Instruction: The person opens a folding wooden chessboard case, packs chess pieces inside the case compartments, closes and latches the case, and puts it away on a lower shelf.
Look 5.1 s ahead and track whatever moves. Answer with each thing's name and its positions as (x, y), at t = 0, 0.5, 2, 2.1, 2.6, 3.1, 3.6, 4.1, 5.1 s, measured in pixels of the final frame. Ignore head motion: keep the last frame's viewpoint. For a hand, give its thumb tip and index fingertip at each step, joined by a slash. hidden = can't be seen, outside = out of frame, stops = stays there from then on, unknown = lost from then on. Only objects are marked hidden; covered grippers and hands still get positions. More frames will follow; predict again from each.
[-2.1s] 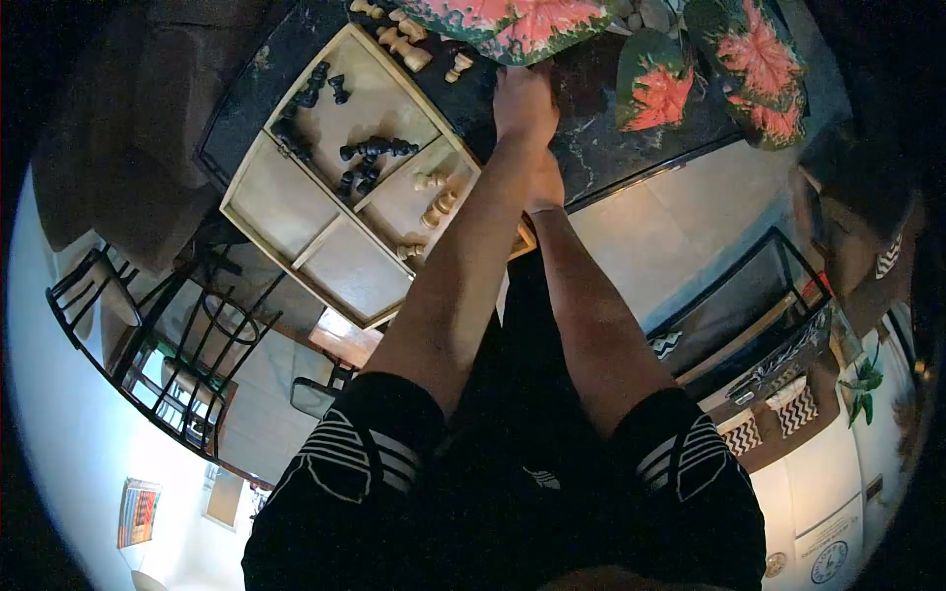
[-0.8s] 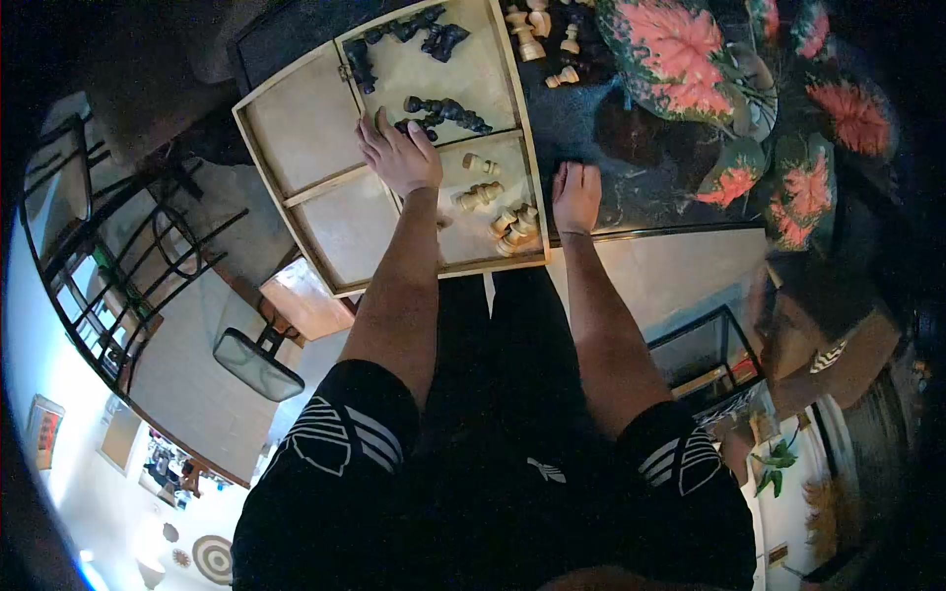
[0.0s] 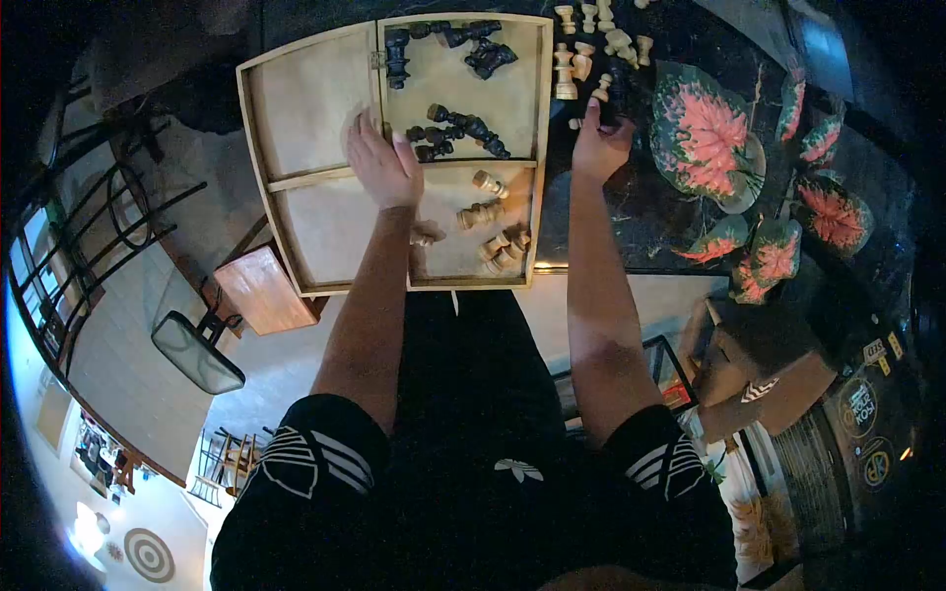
black chess pawn: hidden (606, 131) (488, 66) (488, 66) (488, 66) (488, 66) (488, 66) hidden hidden
tall black chess piece: hidden hidden (562, 92) (503, 89) (466, 90) stops
black chess piece: hidden hidden hidden hidden hidden (630, 121) (532, 124) (526, 88) hidden
handful of black chess pieces: hidden hidden hidden hidden hidden hidden hidden (628, 101) (505, 103)
right hand: (587, 101)/(617, 117) (602, 120)/(622, 137) (564, 106)/(583, 97) (521, 120)/(534, 104) (568, 105)/(583, 89) (614, 112)/(635, 109) (522, 127)/(536, 104) (600, 83)/(619, 72) (482, 104)/(501, 81)

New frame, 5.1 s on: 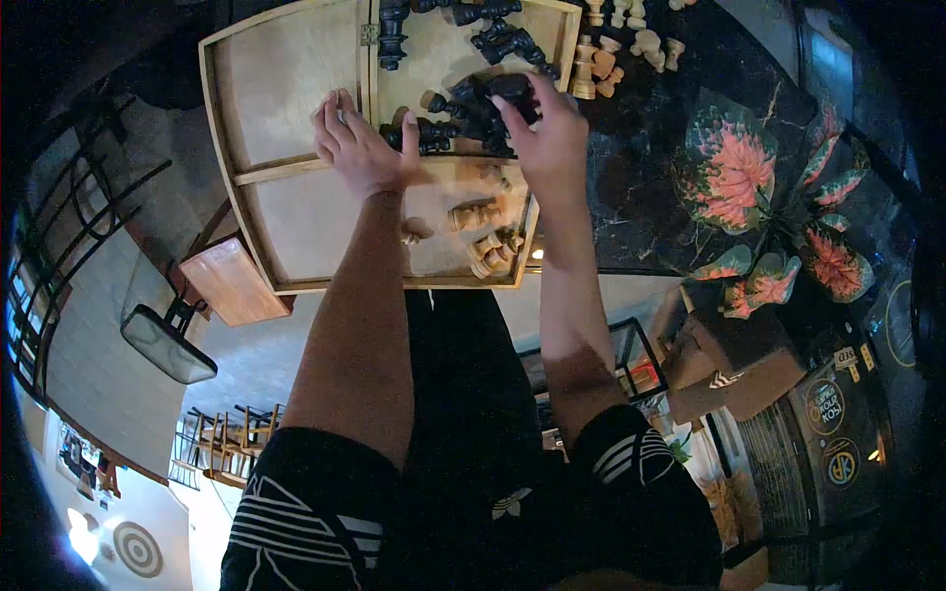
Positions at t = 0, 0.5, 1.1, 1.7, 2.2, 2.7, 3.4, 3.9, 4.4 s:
handful of light wooden chess pieces: (647, 49) (647, 49) (652, 61) (517, 192) hidden hidden hidden hidden hidden
light wooden chess rook: (674, 53) (674, 53) (674, 53) (674, 53) (675, 42) (615, 74) (481, 165) hidden hidden
right hand: (494, 101)/(517, 75) (585, 38)/(611, 30) (638, 62)/(659, 57) (513, 198)/(536, 174) (663, 34)/(686, 30) (692, 1)/(705, 16) (477, 184)/(483, 149) (525, 149)/(543, 129) (557, 138)/(566, 125)

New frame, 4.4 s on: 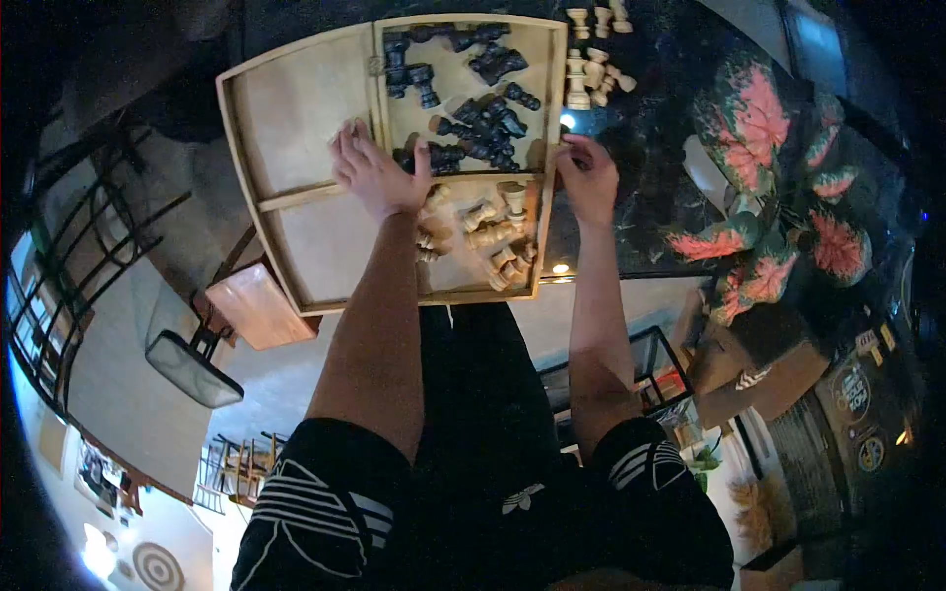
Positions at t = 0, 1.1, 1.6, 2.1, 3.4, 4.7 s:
bunch of light wooden chess pieces: (594, 78) (588, 82) (507, 237) hidden hidden hidden
left hand: (419, 138)/(357, 123) (422, 143)/(361, 127) (422, 142)/(361, 126) (422, 138)/(360, 124) (423, 137)/(363, 121) (512, 109)/(486, 62)
right hand: (558, 151)/(566, 137) (566, 90)/(585, 86) (497, 241)/(513, 233) (570, 158)/(589, 148) (588, 84)/(618, 86) (602, 182)/(610, 187)

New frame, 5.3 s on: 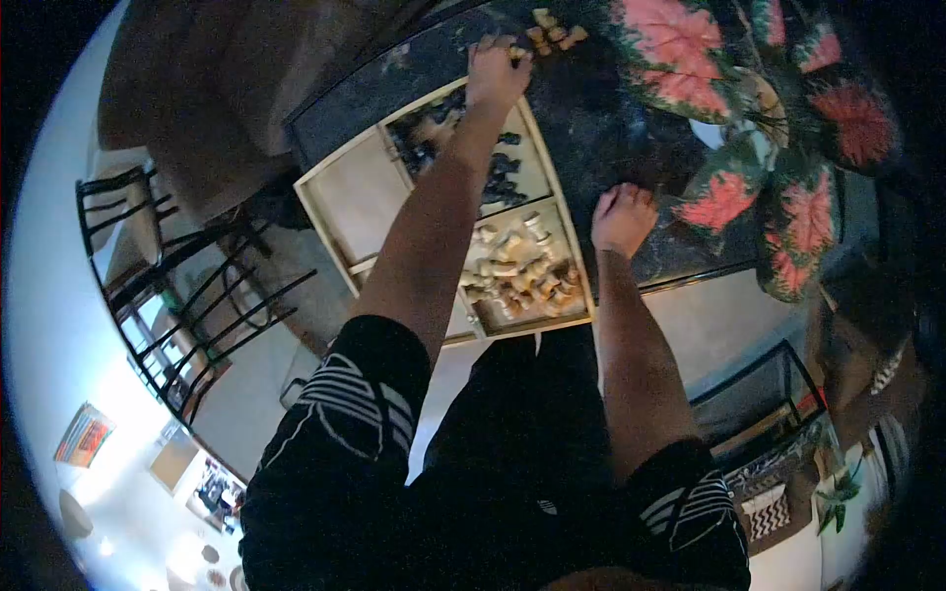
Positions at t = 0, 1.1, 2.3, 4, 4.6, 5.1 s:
small light wooden chess piece: (517, 55) (544, 229) hidden hidden hidden hidden
light wooden chess piece: hidden hidden hidden hidden (595, 120) (598, 184)
left hand: (529, 64)/(511, 44) (553, 225)/(558, 208) (522, 251)/(523, 231) (547, 38)/(561, 44) (594, 144)/(597, 133) (588, 168)/(585, 154)

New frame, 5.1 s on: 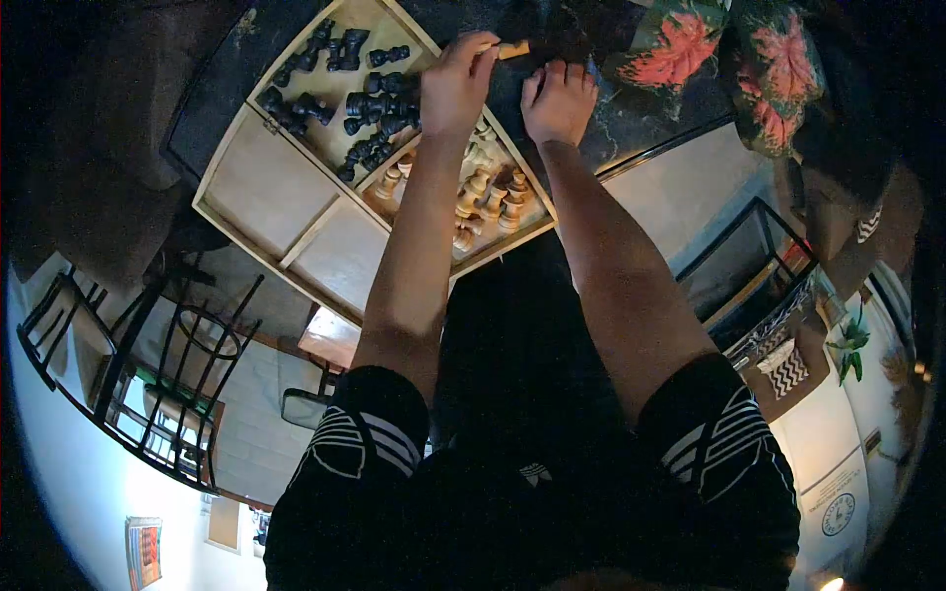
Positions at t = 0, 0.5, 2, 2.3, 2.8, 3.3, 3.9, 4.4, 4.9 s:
folding wooden chessboard case: (367, 165) (367, 165) (367, 165) (367, 165) (367, 165) (380, 161) (353, 166) (385, 152) (384, 141)
light wooden chess piece: (511, 50) (511, 50) (528, 61) (437, 177) hidden hidden hidden hidden hidden
left hand: (498, 55)/(490, 40) (515, 156)/(510, 153) (525, 78)/(513, 54) (474, 157)/(456, 131) (447, 273)/(447, 260) (329, 290)/(306, 294) (346, 355)/(332, 341) (479, 329)/(419, 305) (543, 229)/(490, 207)
right hand: (536, 73)/(552, 66) (533, 72)/(551, 67) (531, 74)/(551, 65) (532, 72)/(553, 68) (533, 73)/(551, 66) (531, 74)/(549, 67) (578, 193)/(577, 201) (535, 155)/(512, 171) (551, 138)/(515, 164)

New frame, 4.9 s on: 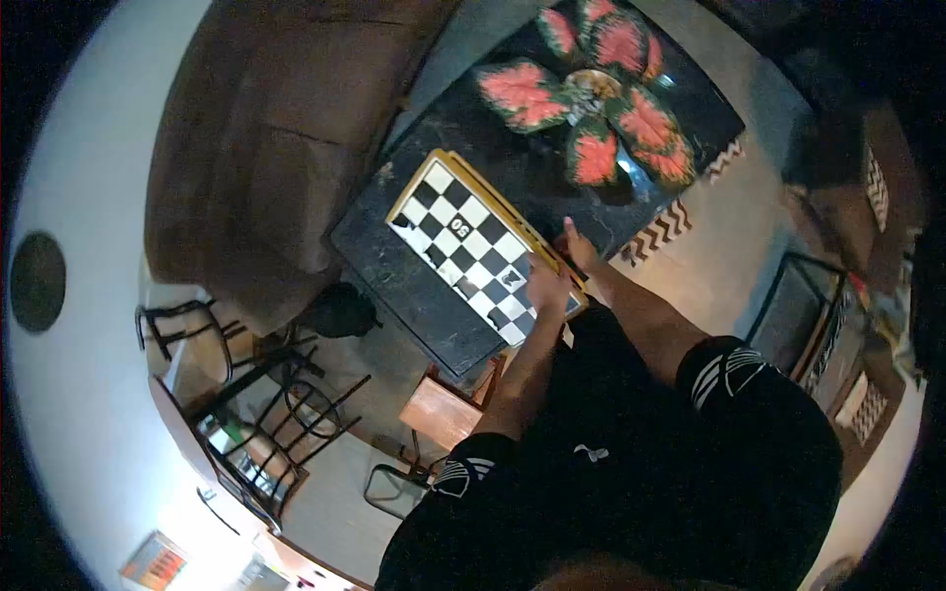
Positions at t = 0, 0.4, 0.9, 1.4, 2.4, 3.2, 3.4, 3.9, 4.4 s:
folding wooden chessboard case: (480, 247) (481, 250) (482, 255) (480, 255) (520, 263) (572, 285) (569, 289) (572, 309) (584, 322)
left hand: (565, 262)/(536, 255) (553, 271)/(537, 259) (495, 295)/(461, 306) (497, 307)/(472, 316) (482, 315)/(461, 258) (550, 384)/(513, 373) (550, 386)/(515, 377) (559, 399)/(524, 388) (568, 407)/(539, 390)
right hand: (563, 218)/(553, 243) (551, 246)/(558, 248) (544, 267)/(557, 267) (554, 283)/(568, 281) (628, 340)/(648, 304) (626, 360)/(619, 341) (633, 354)/(607, 340) (610, 377)/(572, 376) (624, 399)/(590, 401)

